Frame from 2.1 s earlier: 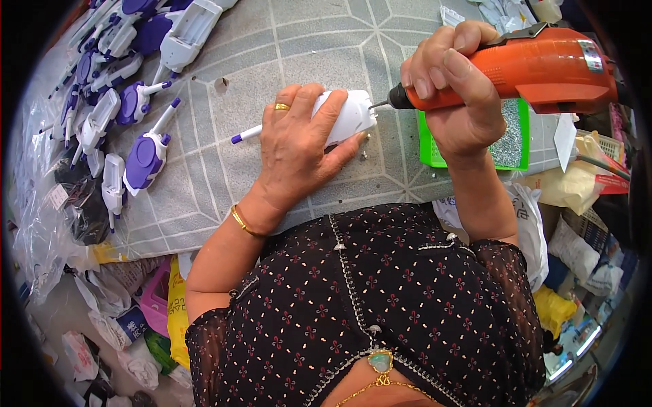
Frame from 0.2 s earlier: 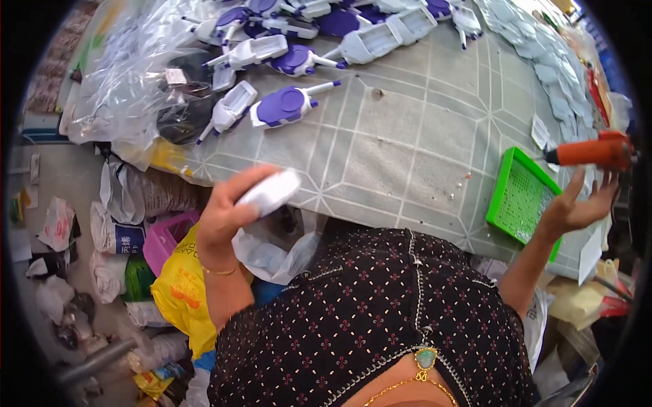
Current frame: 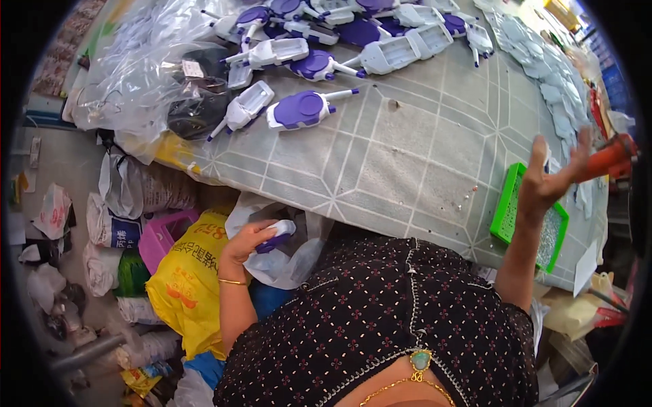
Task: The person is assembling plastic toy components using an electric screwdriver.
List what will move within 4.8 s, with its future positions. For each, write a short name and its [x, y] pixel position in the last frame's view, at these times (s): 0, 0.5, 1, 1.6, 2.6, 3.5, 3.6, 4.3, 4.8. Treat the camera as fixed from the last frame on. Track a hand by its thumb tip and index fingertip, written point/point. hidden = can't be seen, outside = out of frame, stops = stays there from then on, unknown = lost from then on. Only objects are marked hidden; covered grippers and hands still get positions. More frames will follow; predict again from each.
orange electric screwdriver: [605, 160] [605, 160] [605, 160] [605, 160] [605, 160] [605, 160] [605, 160] [605, 160] [596, 183]
white and purple toy walkie-talkie: [301, 110] [310, 106] [370, 157] [438, 154] [455, 139] [456, 141] [456, 141] [447, 152] [460, 174]
white plastic battery cover: hidden hidden hidden hidden [461, 154] [454, 159] [453, 159] [454, 161] [472, 177]
left hand: [275, 231]/[283, 223] [297, 227]/[296, 218] [364, 153]/[370, 125] [422, 116]/[464, 132] [430, 111]/[459, 116] [433, 116]/[465, 123] [429, 113]/[463, 119] [442, 172]/[448, 139] [451, 195]/[463, 163]
right hand: [543, 136]/[573, 124] [365, 106]/[365, 99] [511, 224]/[511, 205] [561, 179]/[566, 178] [459, 180]/[466, 148] [452, 189]/[464, 158] [453, 182]/[464, 152] [459, 184]/[461, 154] [581, 171]/[588, 164]

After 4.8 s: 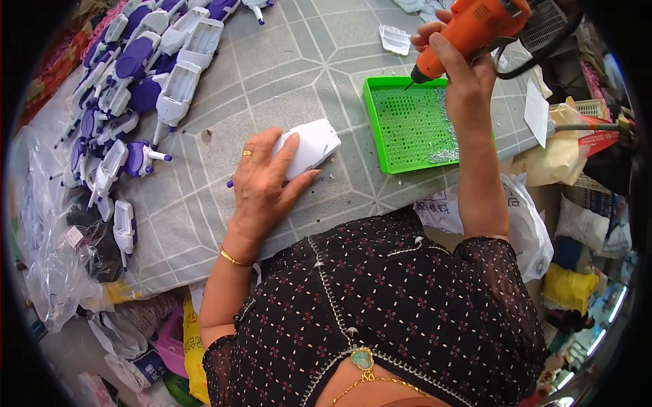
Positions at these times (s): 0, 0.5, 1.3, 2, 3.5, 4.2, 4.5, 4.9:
orange electric screwdriver: [469, 33] [463, 54] [474, 61] [459, 55] [443, 61] [439, 64] [440, 70] [387, 49]
right hand: [438, 32]/[446, 17] [425, 57]/[422, 47] [468, 66]/[433, 39] [438, 66]/[418, 53] [413, 65]/[372, 62] [394, 66]/[367, 68] [381, 68]/[374, 83] [320, 76]/[332, 84]

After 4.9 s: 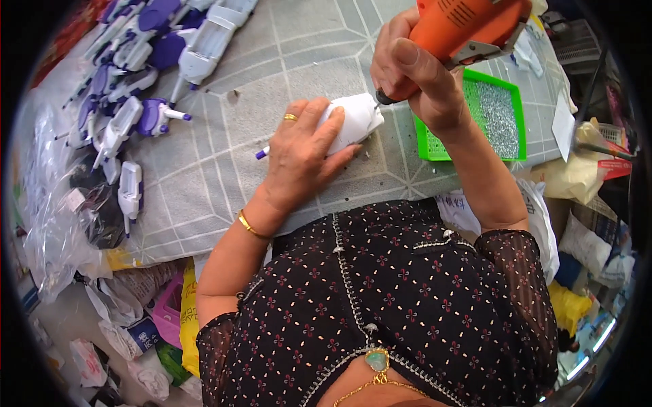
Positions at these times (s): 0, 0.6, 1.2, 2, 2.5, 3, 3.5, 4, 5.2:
orange electric screwdriver: [448, 36] [559, 48] stops
white and purple toy walkie-talkie: [341, 123] [230, 284] hidden hidden hidden hidden hidden hidden hidden
white and purple toy walkie-talkie: [204, 51] [204, 51] [232, 49] [277, 96] [264, 103] [267, 91] [281, 90] [264, 90] [264, 88]
white plastic battery cover: [360, 115] [234, 277] hidden hidden hidden hidden hidden hidden hidden
white plastic battery cover: hidden hidden hidden hidden hidden outside [300, 57] [297, 59] [269, 104]
left hand: [350, 148]/[342, 111] [230, 289]/[225, 278] [209, 257]/[213, 233] [237, 77]/[292, 67] [227, 85]/[283, 67] [222, 79]/[275, 57] [234, 77]/[290, 53] [216, 82]/[271, 49] [216, 86]/[263, 57]
right hand: [399, 43]/[402, 55] [387, 68]/[394, 41] [262, 73]/[260, 62] [481, 38]/[480, 18] [461, 22]/[468, 14] outside [306, 39]/[300, 35] [314, 56]/[310, 21] [303, 128]/[292, 97]

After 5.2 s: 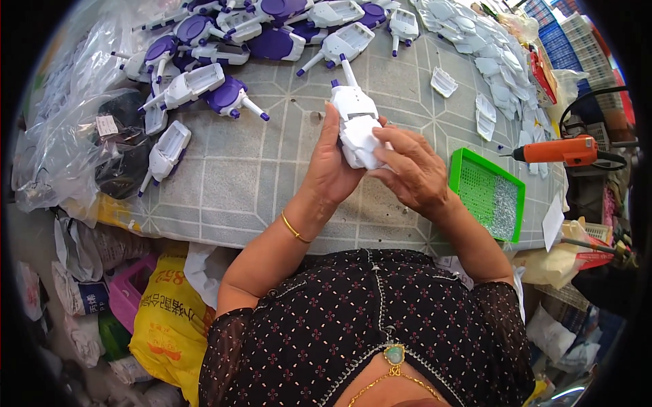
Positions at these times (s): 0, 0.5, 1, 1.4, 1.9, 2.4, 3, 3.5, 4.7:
white and purple toy walkie-talkie: [358, 125] [353, 129] [365, 134] [362, 134] [364, 139] [359, 134] [364, 136] [369, 121] [393, 159]
white plastic battery cover: [363, 140] [359, 146] [369, 152] [365, 153] [367, 158] [362, 154] [365, 156] [379, 135] [407, 159]
left hand: [318, 103]/[363, 100] [312, 105]/[361, 103] [323, 106]/[375, 110] [323, 106]/[369, 106] [337, 114]/[371, 114] [332, 108]/[367, 110] [341, 112]/[375, 116] [343, 112]/[368, 112] [398, 179]/[395, 151]
right hand: [379, 170]/[387, 144] [358, 180]/[370, 140] [368, 181]/[380, 135] [370, 183]/[374, 143] [372, 188]/[376, 153] [372, 180]/[369, 149] [374, 182]/[375, 142] [377, 158]/[384, 111] [548, 138]/[550, 130]

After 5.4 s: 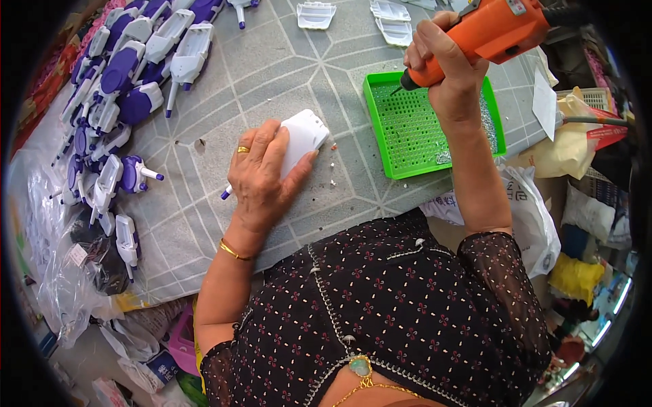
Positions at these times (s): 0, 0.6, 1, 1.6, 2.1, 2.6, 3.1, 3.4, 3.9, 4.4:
orange electric screwdriver: [477, 38] [466, 47] [463, 51] [401, 51] [317, 70] [309, 71] [315, 77] [286, 85] [352, 59] [409, 59]
white and purple toy walkie-talkie: [292, 143] [294, 143] [294, 142] [294, 143] [294, 144] [293, 144] [295, 145] [294, 145] [296, 142] [245, 169]
white plastic battery cover: [307, 132] [308, 130] [308, 130] [309, 131] [308, 133] [308, 133] [310, 133] [308, 134] [312, 131] [258, 152]
left hand: [310, 156]/[286, 129] [314, 160]/[287, 130] [312, 158]/[287, 129] [312, 156]/[289, 132] [311, 157]/[289, 134] [312, 158]/[289, 133] [314, 157]/[290, 135] [314, 157]/[290, 135] [315, 156]/[291, 133] [268, 174]/[238, 155]
right hand: [426, 31]/[433, 32] [425, 40]/[432, 45] [424, 45]/[435, 53] [390, 20]/[401, 37] [336, 36]/[353, 37] [331, 40]/[351, 44] [326, 48]/[349, 57] [305, 62]/[341, 69] [284, 115]/[311, 108] [429, 4]/[419, 8]

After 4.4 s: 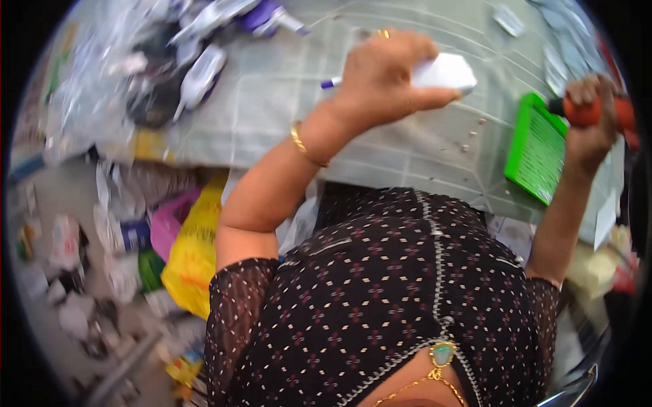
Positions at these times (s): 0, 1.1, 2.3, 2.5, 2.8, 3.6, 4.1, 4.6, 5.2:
white and purple toy walkie-talkie: outside outside outside outside [444, 45] [446, 92] stops
white plastic battery cover: hidden hidden [625, 251] [556, 218] [521, 72] [464, 92] stops
left hand: [446, 95]/[425, 62] [282, 173]/[283, 168] [398, 2]/outside outside [440, 70]/[438, 20] [445, 127]/[455, 70] [446, 128]/[453, 70] stops
right hand: [608, 93]/[601, 89] [570, 109]/[574, 98] [615, 230]/[613, 224] [553, 220]/[566, 216] [521, 90]/[518, 97] [465, 88]/[475, 92] [466, 101]/[478, 81] [470, 105]/[472, 75] [473, 101]/[471, 79]

